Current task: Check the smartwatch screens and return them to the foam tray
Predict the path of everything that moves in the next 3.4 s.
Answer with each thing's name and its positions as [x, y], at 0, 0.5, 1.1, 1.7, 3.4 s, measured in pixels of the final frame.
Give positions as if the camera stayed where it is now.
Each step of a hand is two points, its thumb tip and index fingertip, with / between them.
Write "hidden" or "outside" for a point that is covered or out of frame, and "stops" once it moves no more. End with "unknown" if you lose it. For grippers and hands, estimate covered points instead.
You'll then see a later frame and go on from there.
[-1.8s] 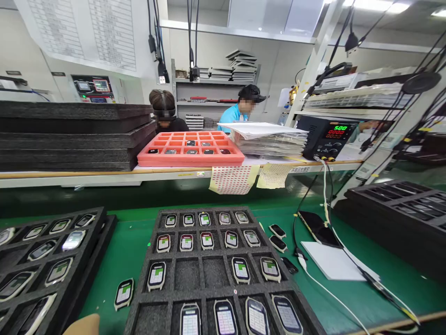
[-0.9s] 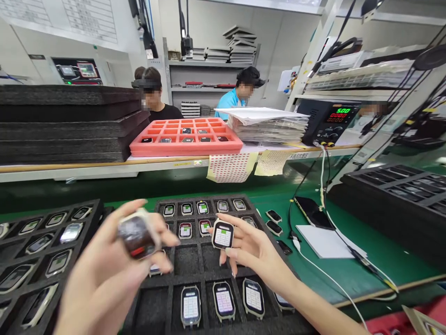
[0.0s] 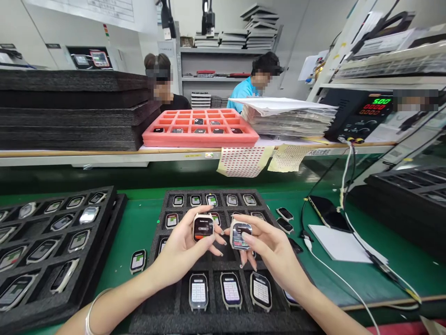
smartwatch with silver case: [241, 235] [241, 235] [238, 236] [236, 238] [231, 251]
smartwatch with silver case: [231, 289] [231, 289] [231, 289] [231, 289] [243, 285]
left hand: [216, 235]/[213, 206] [210, 225]/[215, 206] [215, 233]/[213, 205] [215, 232]/[214, 209] [194, 302]/[204, 288]
right hand: [241, 232]/[232, 216] [242, 236]/[233, 215] [240, 241]/[231, 215] [238, 250]/[230, 217] [250, 313]/[231, 270]

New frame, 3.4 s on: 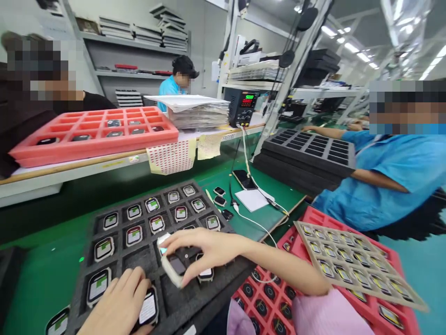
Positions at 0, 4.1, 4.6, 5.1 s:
smartwatch with silver case: [147, 307] [48, 270] [120, 257] [113, 254]
smartwatch with silver case: [174, 269] [168, 234] [175, 236] [174, 238]
left hand: [144, 313]/[154, 291] [104, 282]/[112, 224] [149, 257]/[150, 223] [147, 256]/[147, 218]
right hand: [184, 289]/[166, 262] [172, 248]/[163, 214] [169, 236]/[166, 224] [173, 249]/[166, 220]

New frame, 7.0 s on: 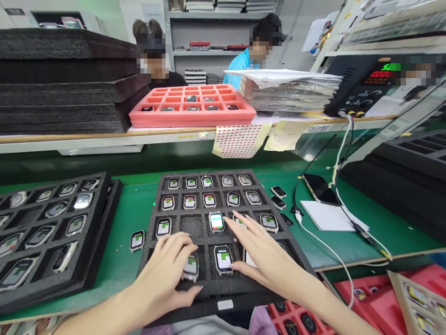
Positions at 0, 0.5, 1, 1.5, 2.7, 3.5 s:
smartwatch with silver case: [249, 260] [249, 260] [249, 260] [249, 260] [261, 270] [240, 226]
smartwatch with silver case: [284, 261] [284, 261] [284, 261] [284, 261] [289, 271] [285, 261]
left hand: [194, 281]/[201, 249] [214, 261]/[213, 223] [222, 223]/[216, 195] [216, 227]/[218, 200] [246, 281]/[248, 261] [240, 244]/[235, 215]
right hand: [232, 263]/[225, 224] [234, 282]/[229, 227] [291, 238]/[288, 212] [287, 257]/[280, 244] [285, 281]/[275, 258] [286, 266]/[260, 242]

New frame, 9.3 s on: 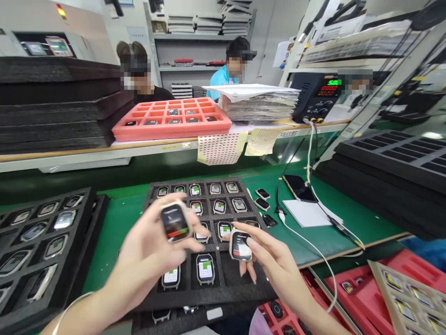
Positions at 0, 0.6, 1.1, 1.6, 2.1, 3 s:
smartwatch with silver case: [174, 221] [197, 226] [196, 228] [196, 227] [198, 234] [213, 247]
smartwatch with silver case: [241, 246] [244, 244] [245, 245] [240, 247] [242, 253] [255, 262]
left hand: [189, 248]/[185, 205] [210, 234]/[208, 203] [204, 227]/[208, 203] [212, 239]/[206, 202] [212, 236]/[212, 218] [228, 266]/[218, 217]
right hand: [245, 237]/[232, 223] [248, 237]/[235, 223] [250, 239]/[235, 223] [239, 256]/[232, 223] [244, 246]/[233, 233] [255, 275]/[248, 239]

